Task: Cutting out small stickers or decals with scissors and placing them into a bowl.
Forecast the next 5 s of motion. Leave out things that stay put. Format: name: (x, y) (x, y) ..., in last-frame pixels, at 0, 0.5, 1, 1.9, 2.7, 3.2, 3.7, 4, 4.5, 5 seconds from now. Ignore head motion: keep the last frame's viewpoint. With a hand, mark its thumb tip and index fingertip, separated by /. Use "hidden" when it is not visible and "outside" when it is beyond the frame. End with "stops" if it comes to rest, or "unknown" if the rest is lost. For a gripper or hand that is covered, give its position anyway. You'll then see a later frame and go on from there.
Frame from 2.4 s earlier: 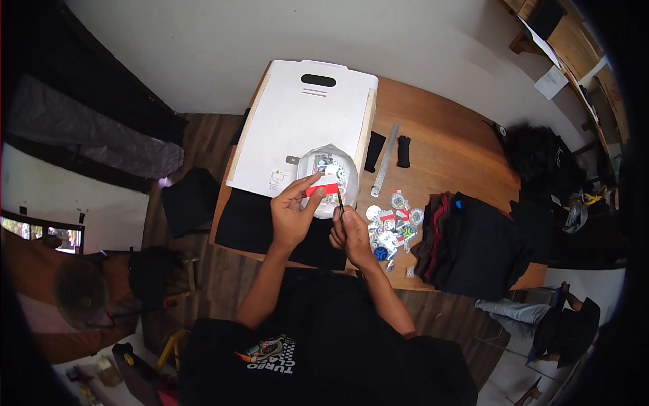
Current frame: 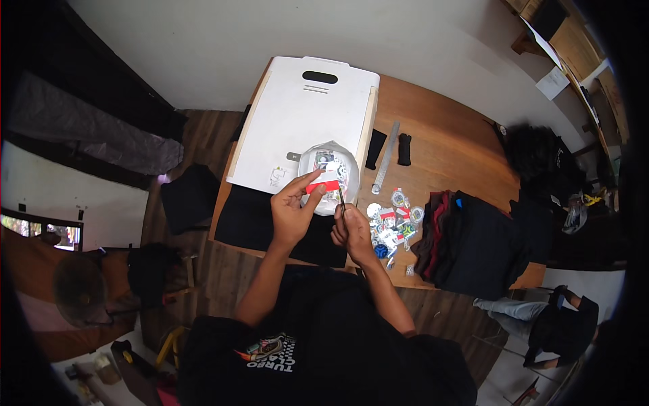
left hand: (319, 185)/(315, 165) (319, 186)/(315, 165) (318, 186)/(315, 165) (320, 187)/(318, 166) (321, 189)/(319, 169) (323, 193)/(321, 173) (323, 194)/(321, 175) stops

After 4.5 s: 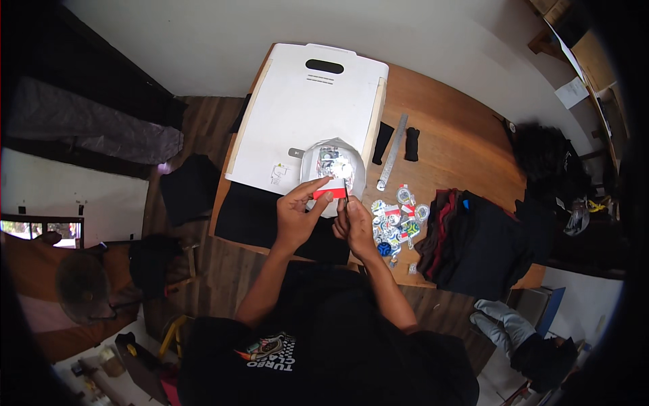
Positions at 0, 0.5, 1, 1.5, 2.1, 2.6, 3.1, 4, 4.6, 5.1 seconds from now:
red and white sticker: (332, 190) (331, 191) (328, 185) (325, 192) (328, 185) (324, 178) (324, 166) stops
black scissors: (347, 196) (348, 198) (358, 193) (363, 195) (356, 202) (341, 204) stops
left hand: (325, 194)/(323, 173) (325, 196)/(323, 176) (320, 189)/(320, 176) (320, 194)/(319, 180) (321, 197)/(324, 184) (318, 188)/(320, 166) (319, 177)/(320, 151) stops

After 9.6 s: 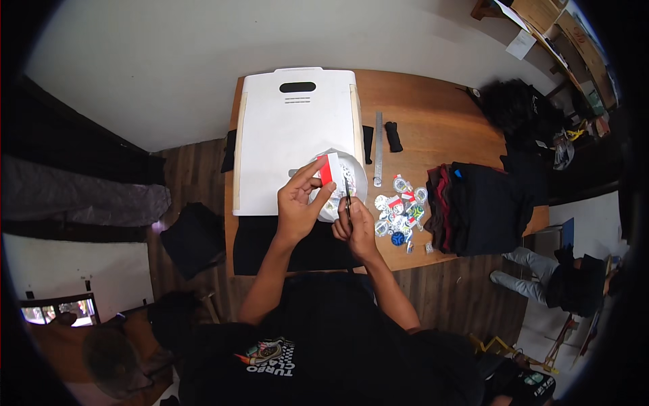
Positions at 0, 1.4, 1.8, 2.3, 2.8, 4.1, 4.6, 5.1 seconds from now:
red and white sticker: (330, 170) hidden (332, 174) (333, 176) (336, 179) (335, 185) stops

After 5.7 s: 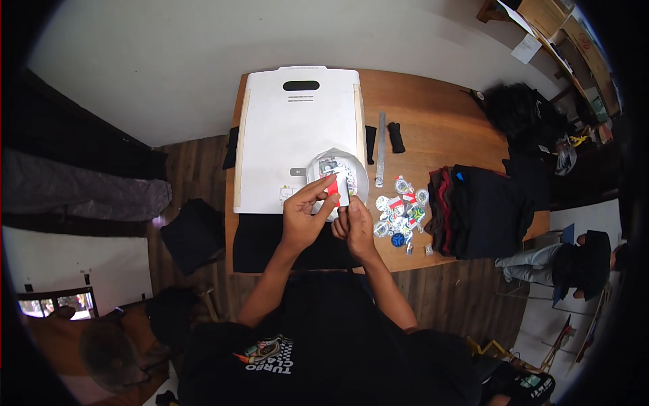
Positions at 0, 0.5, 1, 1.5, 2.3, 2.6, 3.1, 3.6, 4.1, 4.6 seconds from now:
red and white sticker: (339, 189) (340, 192) (338, 191) (335, 188) (322, 176) (323, 184) (323, 182) (335, 184) (345, 191) (348, 196)
black scissors: (349, 199) (350, 199) (348, 195) (345, 200) (362, 166) (368, 166) (361, 174) (361, 181) (358, 195) (359, 197)
left hand: (330, 197)/(327, 173) (334, 199)/(331, 176) (333, 200)/(331, 178) (328, 196)/(325, 177) (321, 185)/(311, 165) (323, 190)/(311, 171) (324, 190)/(312, 173) (337, 195)/(328, 178) (341, 201)/(333, 181) (342, 202)/(336, 186)
right hand: (351, 199)/(336, 210) (352, 199)/(336, 205) (350, 197)/(336, 206) (346, 197)/(337, 208) (354, 168)/(373, 131) (361, 167)/(357, 146) (360, 174)/(344, 175) (357, 181)/(344, 182) (359, 198)/(341, 197) (360, 199)/(345, 205)

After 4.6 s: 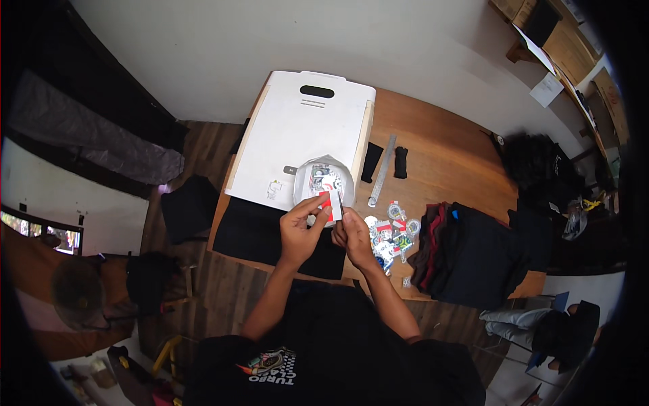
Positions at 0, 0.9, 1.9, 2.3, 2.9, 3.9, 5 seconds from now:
red and white sticker: (331, 205) (321, 202) (324, 194) (324, 197) (323, 196) (309, 189) (321, 199)
black scissors: (342, 209) (350, 203) (349, 213) (344, 215) (351, 209) (339, 196) (340, 215)
left hand: (324, 209)/(322, 192) (316, 207)/(315, 192) (315, 201)/(315, 184) (317, 202)/(315, 185) (315, 202)/(313, 185) (300, 193)/(297, 176) (313, 205)/(311, 188)
right hand: (342, 211)/(326, 213) (328, 201)/(329, 199) (348, 213)/(331, 211) (345, 218)/(327, 220) (334, 210)/(329, 201) (327, 196)/(331, 187) (342, 218)/(325, 223)

